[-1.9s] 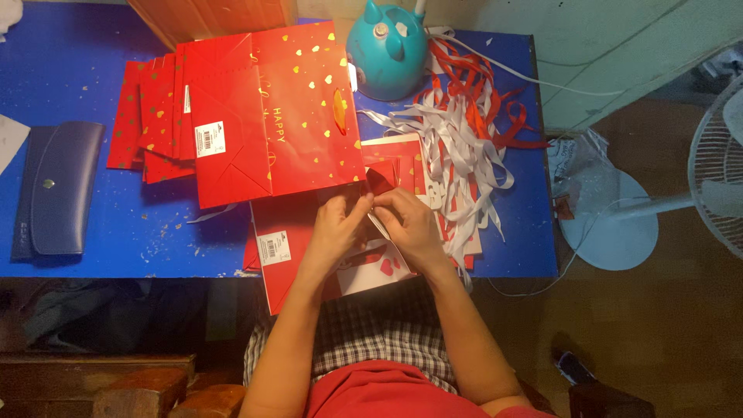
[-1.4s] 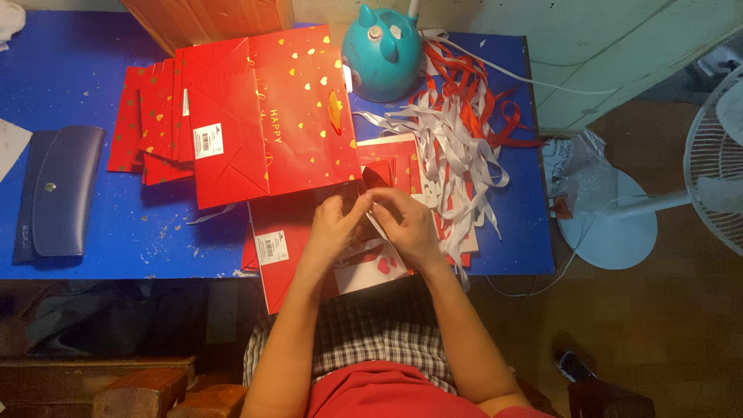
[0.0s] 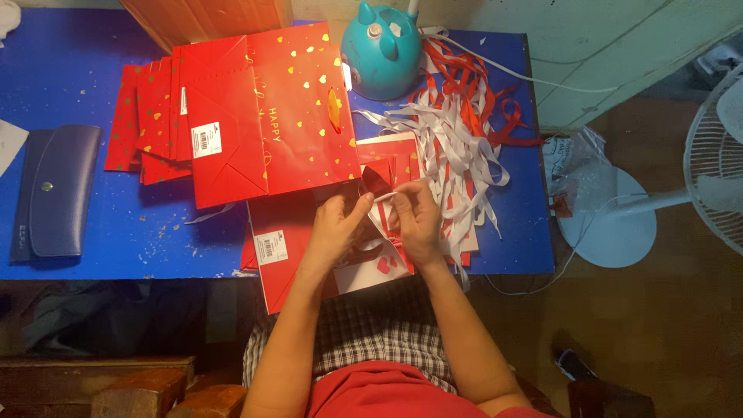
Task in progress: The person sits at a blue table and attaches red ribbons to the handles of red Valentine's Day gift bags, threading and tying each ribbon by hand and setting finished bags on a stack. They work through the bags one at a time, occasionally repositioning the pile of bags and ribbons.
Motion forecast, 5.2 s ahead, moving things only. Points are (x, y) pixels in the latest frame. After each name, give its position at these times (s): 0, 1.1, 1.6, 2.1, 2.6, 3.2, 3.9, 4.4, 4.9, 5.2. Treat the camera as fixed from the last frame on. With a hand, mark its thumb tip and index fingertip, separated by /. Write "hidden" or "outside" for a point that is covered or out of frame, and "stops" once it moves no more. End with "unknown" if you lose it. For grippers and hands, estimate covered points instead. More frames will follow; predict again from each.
white and red 'Packed with Love' gift bag: (333, 245) (332, 241) (334, 251) (335, 255) (321, 231) (286, 151) (331, 238) (327, 236) (329, 236) (320, 234)
white ribbon: (385, 197) (437, 194) (375, 246) (389, 271) hidden hidden hidden hidden hidden hidden
red ribbon: hidden hidden hidden hidden hidden hidden hidden (473, 118) (444, 153) (435, 158)
left hand: (372, 192)/(358, 215) (374, 191)/(370, 212) (365, 216)/(367, 224) (376, 228)/(368, 240) (389, 301)/(385, 301) (348, 182)/(315, 141) (416, 243)/(384, 210) (406, 241)/(385, 209) (422, 275)/(398, 205) (370, 236)/(370, 202)
right hand: (395, 193)/(394, 191) (451, 233)/(439, 196) (378, 260)/(381, 270) (421, 250)/(431, 217) (409, 244)/(398, 228) (369, 168)/(364, 151) (418, 211)/(417, 203) (468, 119)/(475, 118) (454, 176)/(453, 160) (449, 199)/(437, 189)

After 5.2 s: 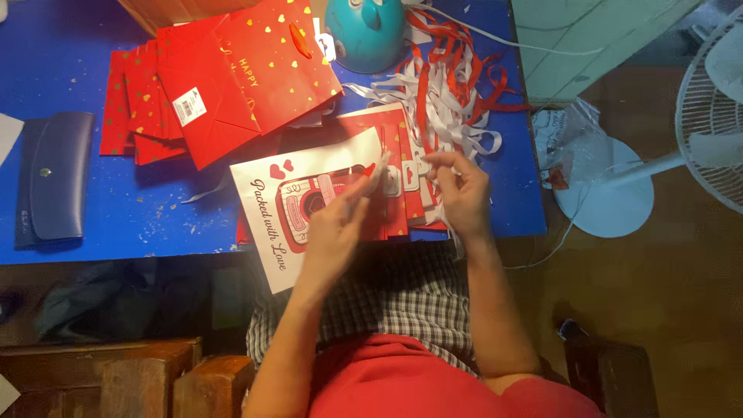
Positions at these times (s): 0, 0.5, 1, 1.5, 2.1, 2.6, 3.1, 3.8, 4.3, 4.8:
white and red 'Packed with Love' gift bag: (316, 209) (341, 197) (264, 73) stops
red gift bag with gold hearts: (366, 124) (366, 124) (366, 124) (366, 124) (366, 124) (366, 124) (313, 199) stops
red ribbon: (425, 128) (402, 127) (378, 127) (370, 151) (407, 171) (437, 180) (417, 191) (403, 194) (374, 196) (372, 207)
left hand: (364, 207)/(362, 175) (422, 267)/(415, 251) (399, 238)/(395, 234) (357, 164)/(380, 159) (313, 168)/(318, 164) (388, 196)/(386, 193) (391, 211)/(372, 177) (361, 195)/(363, 194) (361, 197)/(364, 199) (360, 199)/(366, 193)
right hand: (440, 168)/(428, 159) (415, 204)/(405, 203) (389, 66)/(365, 107) (419, 187)/(405, 198) (497, 168)/(494, 162) (392, 188)/(390, 182) (422, 173)/(421, 159) (407, 173)/(396, 168) (380, 188)/(378, 184) (378, 201)/(379, 195)

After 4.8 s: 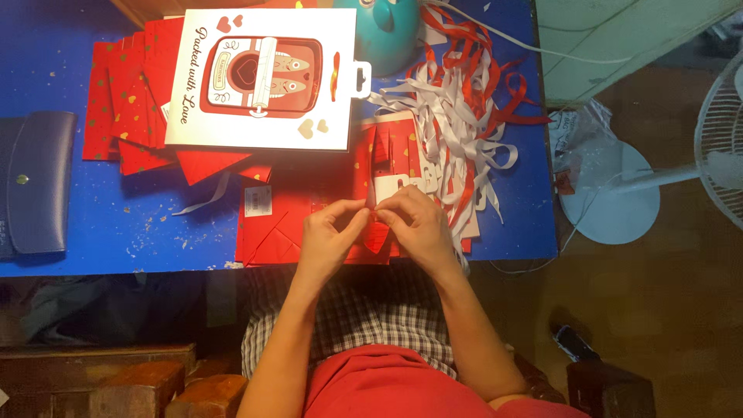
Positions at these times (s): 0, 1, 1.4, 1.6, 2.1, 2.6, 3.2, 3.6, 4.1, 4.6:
red gift bag with gold hearts: (309, 212) (312, 211) (312, 210) (312, 210) (312, 209) (315, 207) (332, 222) (342, 241) (337, 239) (335, 241)
red ribbon: (375, 221) (370, 215) (358, 214) (336, 201) (328, 212) (341, 225) (306, 254) (319, 264) (389, 248) (388, 256)
left hand: (363, 212)/(369, 205) (361, 203)/(361, 199) (370, 214)/(369, 204) (339, 194)/(342, 191) (345, 200)/(344, 197) (373, 223)/(373, 220) (268, 254)/(259, 250) (261, 232)/(258, 222) (382, 208)/(380, 202) (386, 212)/(380, 208)
right hand: (381, 215)/(383, 208) (385, 217)/(387, 212) (384, 217)/(387, 213) (384, 217)/(387, 213) (386, 215)/(385, 213) (383, 200)/(393, 206) (402, 226)/(413, 230) (414, 250)/(419, 244) (402, 213)/(407, 192) (400, 215)/(406, 192)

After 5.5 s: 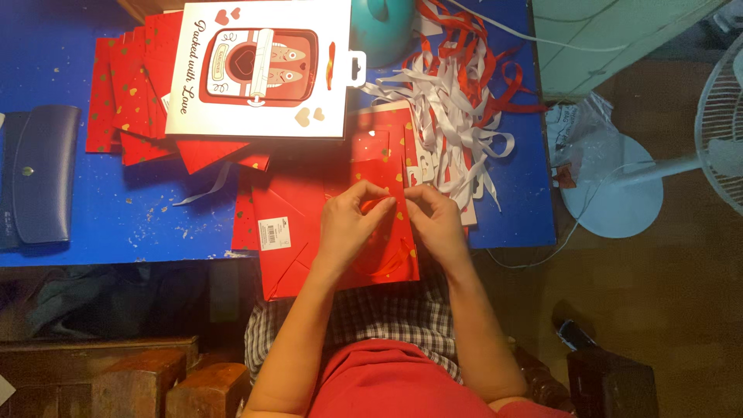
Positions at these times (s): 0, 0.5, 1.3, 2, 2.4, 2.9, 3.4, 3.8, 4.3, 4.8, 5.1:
red gift bag with gold hearts: (334, 226) (333, 226) (334, 226) (333, 226) (335, 225) (324, 233) (320, 234) (333, 246) (319, 234) (320, 229) (320, 222)
red ribbon: (387, 238) (384, 247) (381, 242) (384, 218) (429, 200) (384, 232) (358, 224) hidden hidden hidden hidden
left hand: (392, 199)/(383, 195) (398, 193)/(381, 201) (395, 196)/(379, 203) (394, 195)/(379, 201) (392, 193)/(376, 206) (364, 192)/(358, 213) (349, 200)/(341, 222) (384, 214)/(389, 226) (368, 254)/(360, 268) (406, 237)/(387, 212) (397, 224)/(378, 205)
right hand: (405, 201)/(399, 195) (412, 192)/(408, 188) (399, 205)/(399, 190) (401, 197)/(401, 193) (462, 180)/(457, 175) (392, 215)/(373, 203) (428, 214)/(428, 192) (405, 245)/(389, 222) (426, 243)/(393, 222) (446, 169)/(440, 156) (435, 146)/(440, 133)

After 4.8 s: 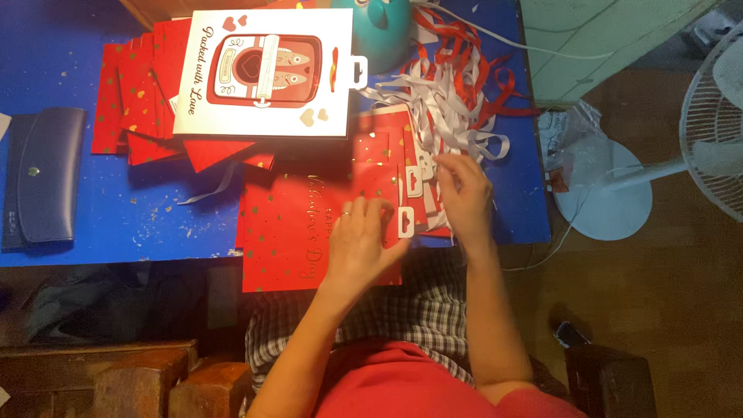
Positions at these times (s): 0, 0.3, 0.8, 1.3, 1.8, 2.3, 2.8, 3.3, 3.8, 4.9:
red ribbon: hidden hidden (433, 128) (435, 148) (445, 173) (449, 179) (493, 161) (434, 217) (389, 230) (445, 194)
left hand: (406, 237)/(387, 212) (397, 224)/(378, 205) (397, 225)/(378, 208) (396, 226)/(377, 208) (397, 225)/(377, 208) (395, 226)/(376, 209) (390, 231)/(373, 234) (377, 238)/(370, 240) (370, 238)/(369, 242) (379, 236)/(375, 232)
right hand: (444, 169)/(437, 158) (432, 148)/(437, 136) (429, 134)/(431, 132) (449, 165)/(454, 144) (466, 198)/(473, 173) (469, 207)/(475, 195) (550, 183)/(555, 174) (444, 209)/(444, 201) (389, 235)/(389, 230) (390, 241)/(397, 231)

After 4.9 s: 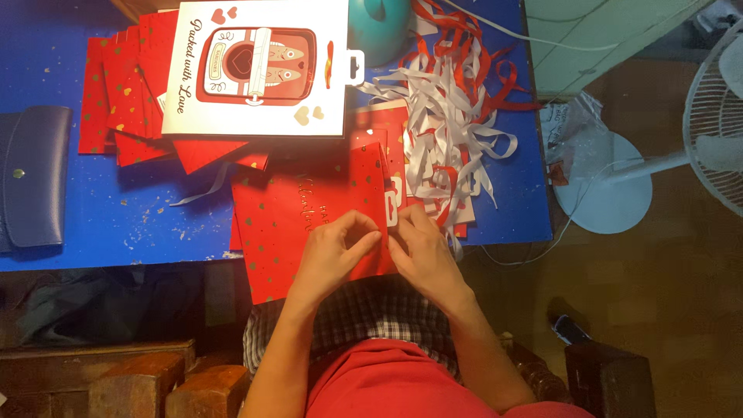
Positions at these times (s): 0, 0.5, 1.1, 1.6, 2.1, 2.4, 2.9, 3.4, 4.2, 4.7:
red ribbon: (445, 192) (371, 231) (380, 233) (367, 233) (353, 227) (361, 226) (359, 222) (347, 217) (327, 260) (333, 298)
left hand: (377, 235)/(373, 231) (357, 215)/(357, 218) (373, 237)/(371, 230) (375, 237)/(372, 225) (366, 224)/(363, 213) (358, 212)/(358, 213) (376, 232)/(369, 212) (349, 206)/(348, 209) (340, 270)/(329, 259) (320, 339)/(311, 326)
right hand: (389, 240)/(396, 229) (388, 242)/(395, 230) (392, 236)/(387, 219) (388, 234)/(392, 231) (389, 237)/(395, 231) (388, 235)/(391, 226) (391, 233)/(385, 213) (395, 234)/(387, 216) (388, 221)/(387, 206) (388, 221)/(388, 205)

